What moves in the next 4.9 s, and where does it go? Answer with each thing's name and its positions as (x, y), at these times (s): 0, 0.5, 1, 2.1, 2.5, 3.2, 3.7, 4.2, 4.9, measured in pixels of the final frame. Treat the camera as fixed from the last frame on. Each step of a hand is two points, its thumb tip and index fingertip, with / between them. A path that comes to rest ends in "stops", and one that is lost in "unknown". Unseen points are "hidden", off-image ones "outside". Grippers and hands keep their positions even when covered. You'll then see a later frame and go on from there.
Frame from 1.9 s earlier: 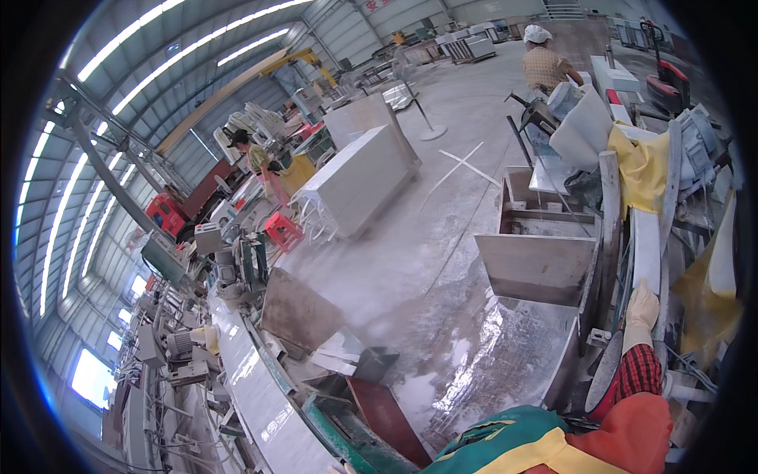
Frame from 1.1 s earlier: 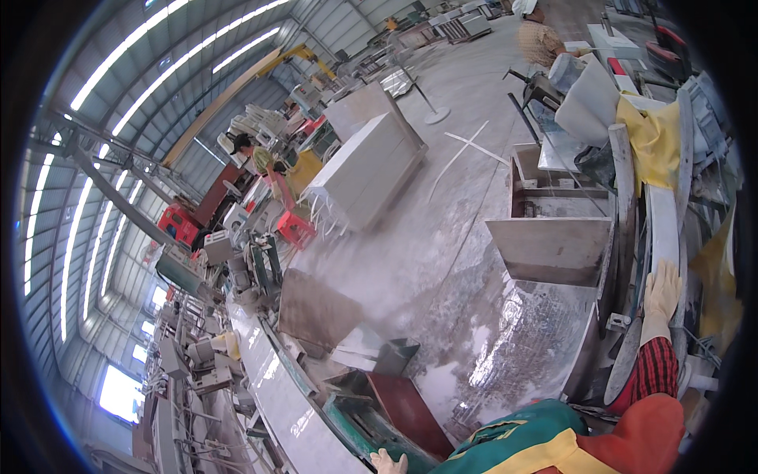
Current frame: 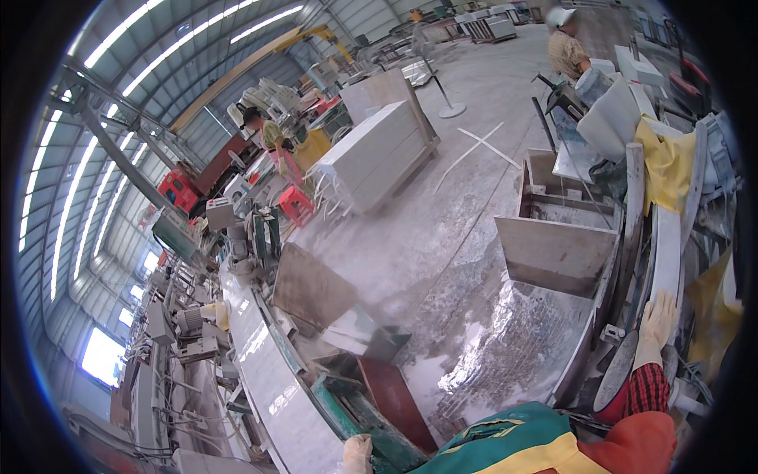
white rectangular marble tile: (667, 270) (667, 270) (667, 270) (667, 270) (653, 298) (688, 222) (662, 276) (504, 336) outside
left hand: (370, 438)/(370, 437) (371, 438)/(371, 437) (372, 438)/(372, 436) (372, 436)/(373, 435) (371, 434)/(373, 434) (371, 468)/(372, 460) (388, 456)/(396, 459) (382, 457)/(393, 458) outside
right hand: (653, 304)/(664, 291) (652, 310)/(664, 296) (650, 315)/(663, 299) (647, 329)/(661, 312) (649, 328)/(661, 313) (661, 309)/(669, 295) (662, 305)/(672, 289) (539, 365)/(541, 329) outside

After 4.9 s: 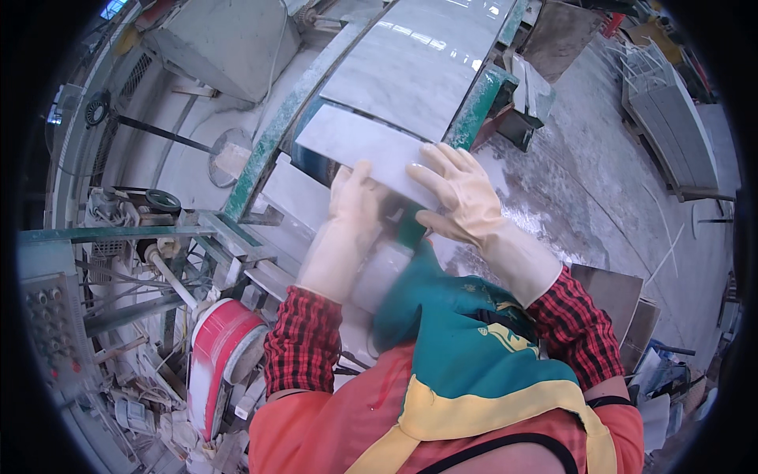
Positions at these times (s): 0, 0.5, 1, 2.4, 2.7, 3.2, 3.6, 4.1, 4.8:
white rectangular marble tile: (373, 154) (359, 139) (364, 138) (371, 132) (370, 127) (372, 126) (386, 123) (390, 108) (390, 108)
white rectangular marble tile: hidden hidden hidden hidden hidden hidden hidden (538, 420) (540, 444)
left hand: (370, 162)/(371, 153) (352, 149)/(351, 144) (354, 147)/(354, 141) (362, 139)/(359, 136) (358, 134)/(354, 131) (361, 133)/(351, 156) (379, 141)/(375, 154) (413, 143)/(398, 151) (437, 186)/(427, 196)
right hand: (434, 210)/(422, 170) (531, 267)/(544, 246) (521, 266)/(533, 246) (516, 275)/(526, 257) (514, 278)/(523, 260) (506, 286)/(515, 269) (544, 332)/(557, 326) (531, 407)/(534, 420) (530, 433)/(531, 443)

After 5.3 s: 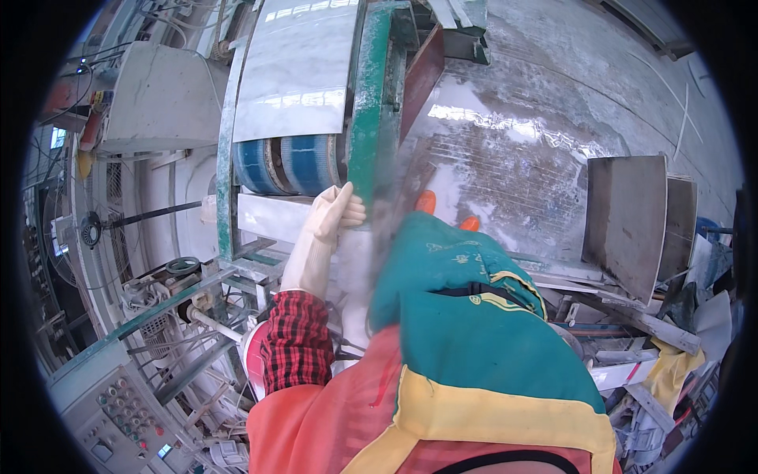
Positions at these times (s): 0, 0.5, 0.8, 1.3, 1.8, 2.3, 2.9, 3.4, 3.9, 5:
white rectangular marble tile: (614, 377) (595, 397) (623, 286) (348, 137) (290, 157) (291, 148) (291, 144) (291, 141) (283, 140) hidden
left hand: (351, 184)/(355, 199) (377, 144)/(387, 157) (431, 147)/(443, 151) (344, 147)/(355, 134) (279, 167)/(280, 161) (278, 160)/(279, 155) (281, 155)/(288, 162) (280, 163)/(288, 169) (348, 130)/(315, 106) (383, 142)/(376, 112)
right hand: (589, 367)/(591, 373) (608, 371)/(604, 370) (597, 307)/(611, 298) (415, 200)/(397, 144) (474, 199)/(478, 162) (496, 218)/(506, 187) (486, 219)/(496, 189) (534, 236)/(547, 215) (610, 353)/(621, 361) (586, 362)/(595, 370)

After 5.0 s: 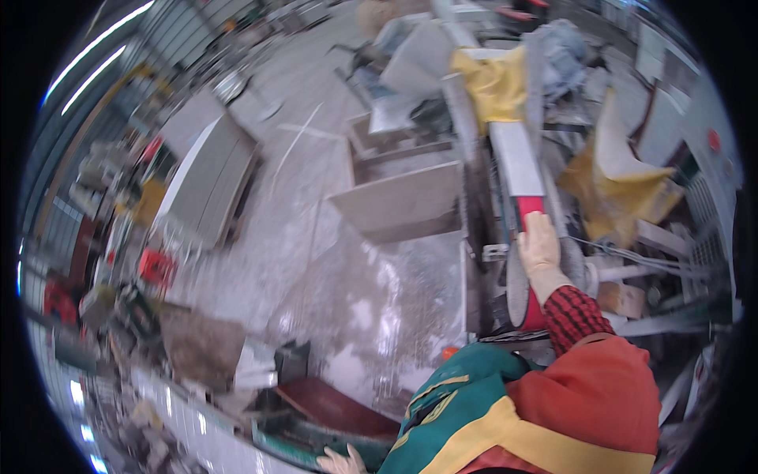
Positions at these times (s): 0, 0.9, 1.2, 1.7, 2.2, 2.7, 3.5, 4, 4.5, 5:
white rectangular marble tile: (518, 160) (518, 160) (518, 160) (518, 160) (518, 160) (518, 160) (518, 160) (518, 160) (518, 160) (528, 241)
right hand: (526, 235)/(532, 218) (528, 248)/(538, 227) (528, 253)/(538, 230) (529, 260)/(540, 238) (530, 267)/(541, 245) (531, 275)/(542, 251) (526, 225)/(540, 207) (527, 243)/(543, 223) (534, 257)/(546, 236) (523, 213)/(533, 196)

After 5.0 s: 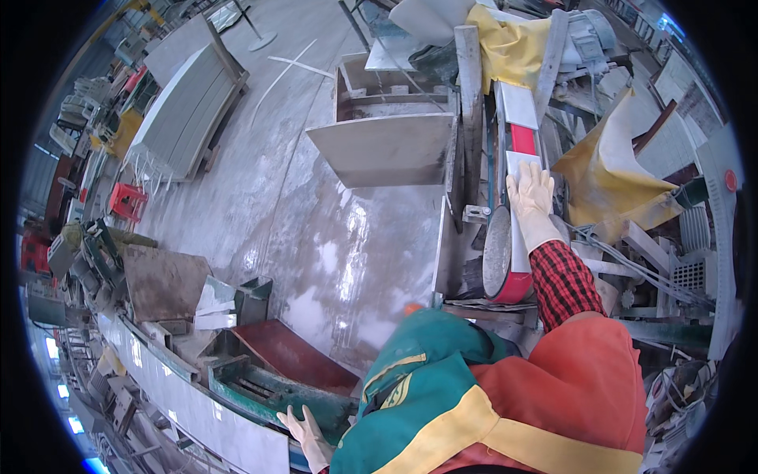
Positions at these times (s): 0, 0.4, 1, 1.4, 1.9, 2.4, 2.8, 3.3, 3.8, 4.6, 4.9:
white rectangular marble tile: (526, 207) (520, 215) (511, 222) (268, 385) (293, 467) (300, 466) (301, 463) (301, 464) (302, 460) (283, 463) (283, 463)
left hand: (306, 408)/(289, 407) (309, 411)/(296, 409) (303, 405)/(289, 403) (296, 400)/(294, 383) (308, 466)/(306, 461) (310, 466)/(308, 463) (310, 465)/(310, 462) (305, 469)/(306, 463) (308, 466)/(315, 459) (311, 415)/(324, 421) (309, 418)/(324, 426)
right hand: (512, 178)/(525, 162) (513, 180)/(527, 162) (513, 237)/(524, 200) (343, 363)/(302, 341) (313, 408)/(280, 407) (346, 343)/(322, 328) (346, 349)/(326, 335) (364, 338)/(347, 322) (359, 347)/(343, 332) (521, 166)/(531, 151) (519, 157)/(528, 155)

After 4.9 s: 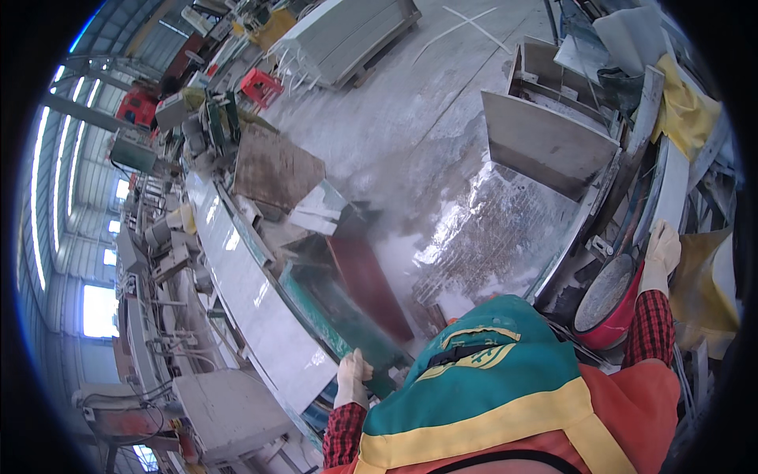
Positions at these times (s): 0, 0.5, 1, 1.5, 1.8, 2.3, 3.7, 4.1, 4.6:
white rectangular marble tile: (672, 196) (672, 196) (672, 196) (672, 196) (672, 196) (662, 239) (299, 389) (319, 403) (317, 393)
left hand: (357, 349)/(365, 362) (355, 348)/(361, 360) (356, 348)/(362, 360) (357, 348)/(363, 359) (357, 347)/(364, 358) (359, 347)/(365, 359) (336, 374)/(334, 361) (338, 405)/(333, 400) (332, 398)/(330, 395)
right hand: (660, 222)/(668, 225) (655, 225)/(670, 220) (653, 231)/(669, 226) (652, 236)/(668, 231) (650, 239)/(667, 234) (643, 259)/(659, 248) (371, 368)/(336, 359) (404, 326)/(380, 312) (433, 310)/(418, 292)

